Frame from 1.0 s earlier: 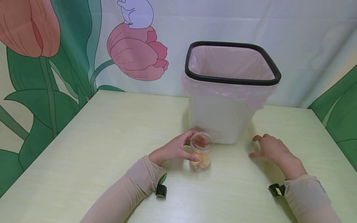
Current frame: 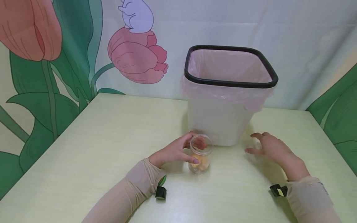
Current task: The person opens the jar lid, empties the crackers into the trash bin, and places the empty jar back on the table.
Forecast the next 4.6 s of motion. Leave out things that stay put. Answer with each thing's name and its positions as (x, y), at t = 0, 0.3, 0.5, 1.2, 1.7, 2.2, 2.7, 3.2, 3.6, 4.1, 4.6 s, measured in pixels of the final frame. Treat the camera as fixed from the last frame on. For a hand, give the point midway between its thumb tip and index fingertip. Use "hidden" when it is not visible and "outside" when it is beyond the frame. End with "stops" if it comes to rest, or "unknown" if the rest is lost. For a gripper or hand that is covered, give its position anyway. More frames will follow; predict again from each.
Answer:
right hand: (236, 140) (238, 134) (238, 133) (241, 126) (243, 123) (249, 119) (253, 112) (259, 99) (263, 82) (256, 72) (251, 71)

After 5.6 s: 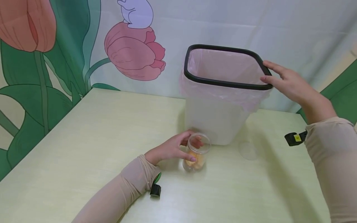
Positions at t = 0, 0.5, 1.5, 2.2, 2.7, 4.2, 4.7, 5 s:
clear plastic jar: (196, 152) (195, 150) (190, 143) (186, 137) (181, 131) (157, 92) (159, 75) (165, 67)
orange crackers: (195, 161) (193, 158) (187, 153) (181, 148) (176, 143) (152, 104) (154, 88) (158, 81)
left hand: (193, 145) (192, 143) (189, 136) (186, 130) (181, 124) (160, 87) (163, 72) (169, 64)

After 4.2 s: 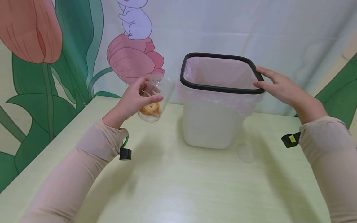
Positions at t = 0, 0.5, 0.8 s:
clear plastic jar: (155, 98) (157, 82) (162, 74)
orange crackers: (151, 110) (152, 94) (156, 87)
left hand: (158, 93) (160, 79) (166, 71)

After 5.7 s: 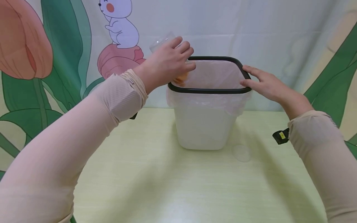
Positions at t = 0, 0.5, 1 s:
orange crackers: (181, 77) (180, 72) (177, 66)
left hand: (180, 77) (174, 72) (169, 70)

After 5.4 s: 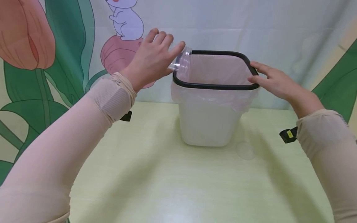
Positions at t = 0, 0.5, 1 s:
clear plastic jar: (171, 58) (164, 57) (160, 62)
left hand: (172, 65) (166, 65) (160, 68)

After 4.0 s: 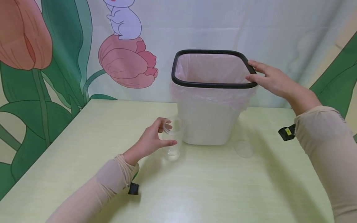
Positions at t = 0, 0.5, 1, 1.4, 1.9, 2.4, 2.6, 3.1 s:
clear plastic jar: (172, 137) (176, 142) (177, 144) stops
left hand: (170, 130) (173, 133) (175, 137) stops

